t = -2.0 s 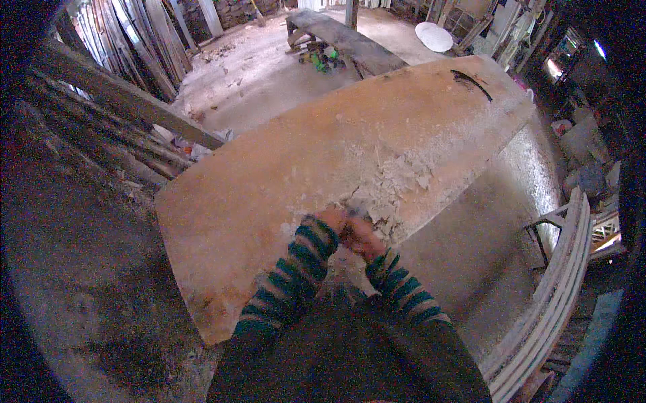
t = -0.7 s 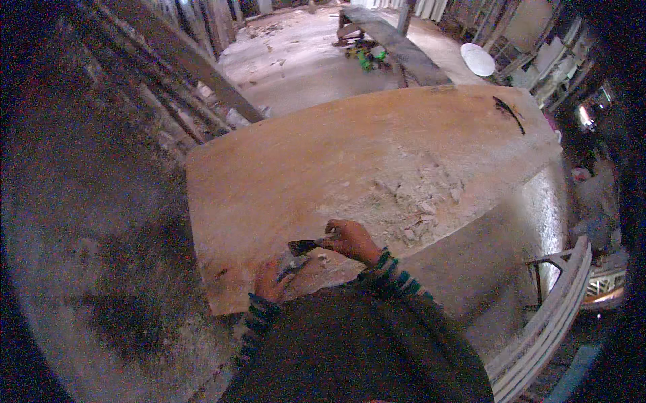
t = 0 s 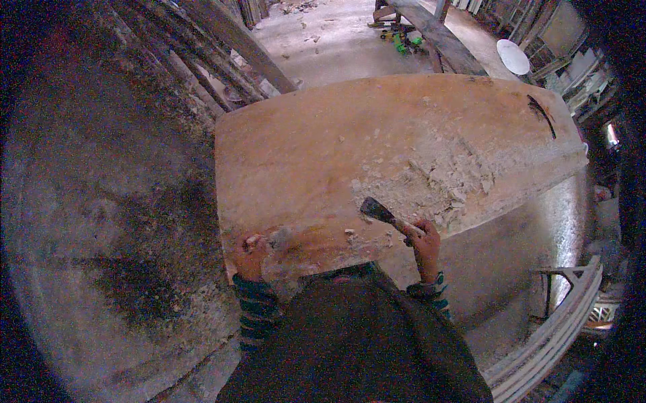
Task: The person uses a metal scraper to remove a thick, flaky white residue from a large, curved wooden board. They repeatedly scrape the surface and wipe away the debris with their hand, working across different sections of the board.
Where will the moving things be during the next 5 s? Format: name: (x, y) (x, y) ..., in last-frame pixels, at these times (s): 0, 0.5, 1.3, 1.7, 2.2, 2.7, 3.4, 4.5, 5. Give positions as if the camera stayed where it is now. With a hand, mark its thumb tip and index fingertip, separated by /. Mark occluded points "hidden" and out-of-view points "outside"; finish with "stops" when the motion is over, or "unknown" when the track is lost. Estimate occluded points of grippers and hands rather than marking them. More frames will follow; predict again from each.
metal scraper: (390, 219) (391, 232) (452, 219) (452, 220) (452, 223) (401, 242) (353, 242) (394, 244) (387, 209)
small paintbrush with white-crusted bristles: (268, 240) (246, 237) (289, 269) (397, 231) (397, 239) (291, 278) (304, 291) (307, 292) (317, 267)
left hand: (265, 241)/(255, 234) (244, 229)/(235, 230) (288, 245)/(279, 238) (394, 224)/(389, 217) (390, 235)/(383, 223) (284, 268)/(275, 264) (306, 286)/(305, 280) (305, 285)/(301, 280) (323, 256)/(315, 249)
right hand: (403, 226)/(410, 224) (405, 239)/(413, 235) (466, 227)/(469, 223) (467, 228)/(469, 225) (469, 234)/(471, 230) (421, 248)/(423, 245) (376, 249)/(366, 243) (416, 246)/(404, 243) (405, 218)/(399, 209)

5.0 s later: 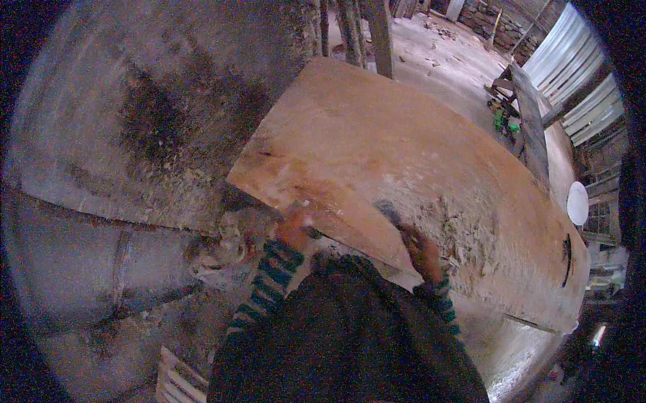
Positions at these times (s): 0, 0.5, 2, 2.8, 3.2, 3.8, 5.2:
metal scraper: (395, 219) (458, 238) (490, 262) (501, 284) (491, 285) (471, 271) (402, 230)
small paintbrush with white-crusted bristles: (305, 217) (291, 201) (401, 230) (446, 259) (388, 230) (406, 233) (333, 220)
left hand: (314, 221)/(312, 210) (314, 200)/(310, 189) (411, 241)/(413, 232) (447, 261)/(446, 253) (405, 238)/(399, 234) (397, 238)/(403, 230) (335, 221)/(333, 217)
right hand: (404, 236)/(404, 227) (456, 260)/(460, 249) (486, 285)/(489, 275) (494, 305)/(499, 296) (486, 306)/(491, 296) (468, 291)/(473, 281) (406, 242)/(409, 239)

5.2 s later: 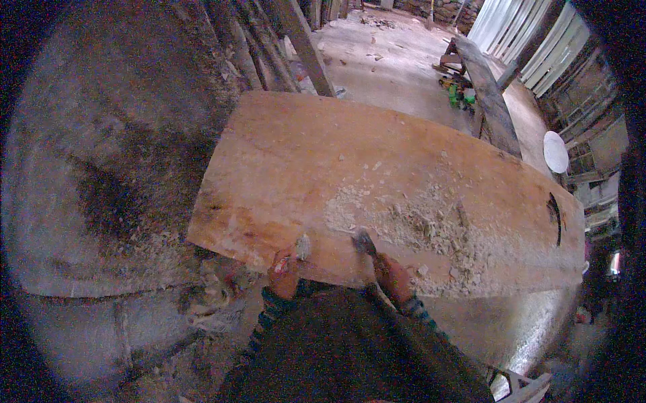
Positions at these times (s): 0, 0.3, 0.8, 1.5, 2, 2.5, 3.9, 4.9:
metal scraper: (367, 247) (359, 214) (365, 238) (358, 257) (349, 228) (335, 194) (414, 267) (364, 207)
small paintbrush with white-crusted bristles: (296, 253) (296, 251) (292, 247) (293, 247) (297, 249) (288, 243) (345, 195) (264, 214)
left hand: (298, 254)/(296, 250) (295, 252)/(295, 248) (288, 245)/(288, 243) (296, 256)/(293, 245) (299, 254)/(299, 246) (284, 246)/(282, 241) (345, 208)/(349, 199) (258, 216)/(258, 215)
right hand: (373, 258)/(376, 253) (363, 224)/(369, 221) (371, 252)/(377, 250) (365, 264)/(370, 262) (354, 241)/(362, 240) (339, 207)/(347, 206) (413, 283)/(417, 281) (364, 217)/(370, 215)

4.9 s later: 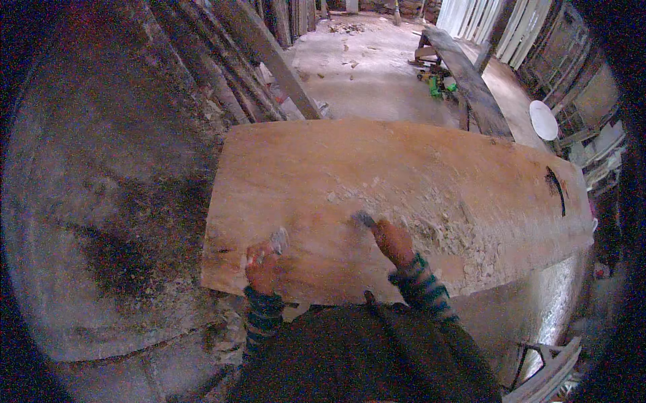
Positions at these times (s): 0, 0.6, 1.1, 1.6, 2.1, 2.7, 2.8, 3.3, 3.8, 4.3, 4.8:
metal scraper: (368, 222) (374, 240) (370, 233) (359, 222) (342, 214) (355, 206) (348, 197) (332, 207) (331, 191) (405, 258) (374, 231)
small paintbrush with white-crusted bristles: (272, 246) (293, 260) (294, 258) (293, 258) (293, 257) (295, 259) (299, 259) (296, 272) (261, 200) (403, 177) (380, 168)
left hand: (266, 248)/(266, 248) (289, 257)/(285, 257) (290, 257)/(287, 255) (290, 255)/(288, 254) (290, 255)/(287, 253) (297, 257)/(294, 257) (299, 260)/(296, 259) (300, 277)/(296, 272) (266, 207)/(264, 198) (387, 174)/(389, 167) (386, 178)/(388, 171)
right hand: (370, 231)/(375, 228) (377, 246)/(385, 246) (374, 244)/(379, 241) (365, 238)/(370, 233) (349, 224)/(353, 220) (356, 210)/(358, 207) (347, 203)/(349, 198) (336, 212)/(336, 207) (331, 195)/(337, 196) (404, 268)/(409, 270) (381, 254)/(388, 253)

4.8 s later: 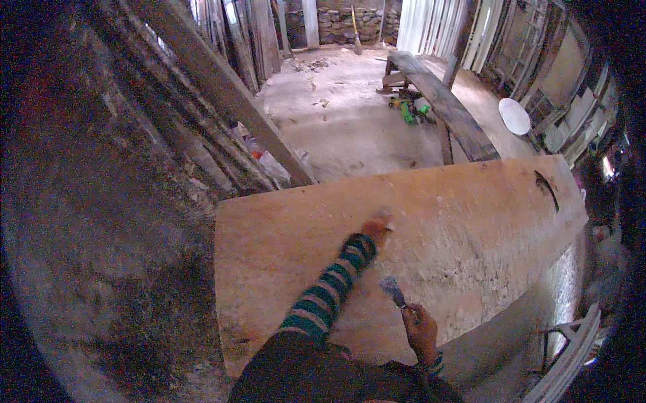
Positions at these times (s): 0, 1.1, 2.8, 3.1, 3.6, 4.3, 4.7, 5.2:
metal scraper: (397, 295) (343, 220) (354, 251) (409, 274) (421, 289) (443, 299) (439, 295) (444, 299)
small paintbrush with white-crusted bristles: (385, 222) (285, 284) (273, 232) (371, 220) (366, 208) (428, 218) (357, 193) (380, 199)
left hand: (393, 232)/(393, 223) (286, 291)/(284, 284) (287, 236)/(282, 228) (371, 222)/(368, 211) (371, 217)/(370, 207) (427, 222)/(432, 211) (361, 195)/(360, 185) (383, 204)/(384, 197)
right hand: (409, 316)/(413, 312) (341, 225)/(345, 223) (362, 257)/(366, 254) (416, 289)/(418, 286) (426, 306)/(428, 302) (445, 317)/(448, 312) (442, 314)/(444, 309) (447, 318)/(448, 312)

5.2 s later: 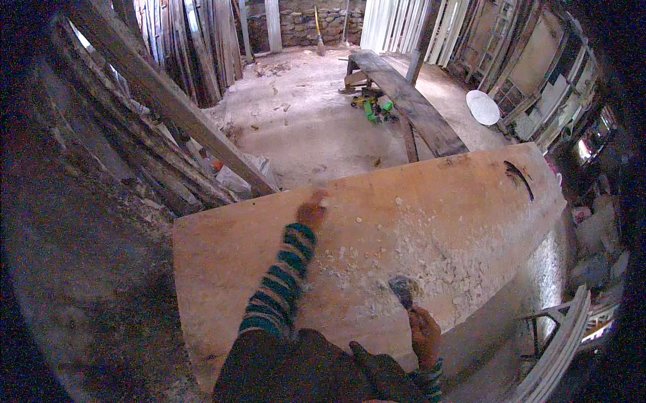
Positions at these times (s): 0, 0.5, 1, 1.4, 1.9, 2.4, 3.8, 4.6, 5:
metal scraper: (405, 296) (420, 301) (406, 312) (404, 313) (411, 303) (381, 315) (384, 327) (436, 301) (441, 303)
small paintbrush with white-crusted bristles: (322, 199) (391, 216) (357, 223) (272, 224) (346, 244) (357, 280) (310, 300) (319, 296) (285, 331)
left hand: (326, 204)/(326, 196) (391, 222)/(389, 217) (362, 226)/(357, 222) (296, 231)/(291, 227) (354, 252)/(350, 244) (356, 282)/(355, 277) (317, 300)/(314, 290) (325, 296)/(316, 289) (290, 327)/(282, 322)
right hand: (412, 316)/(412, 308) (425, 326)/(428, 316) (414, 335)/(416, 326) (413, 335)/(415, 327) (418, 326)/(419, 317) (388, 332)/(391, 322) (396, 342)/(398, 330) (451, 312)/(449, 302) (454, 311)/(452, 301)

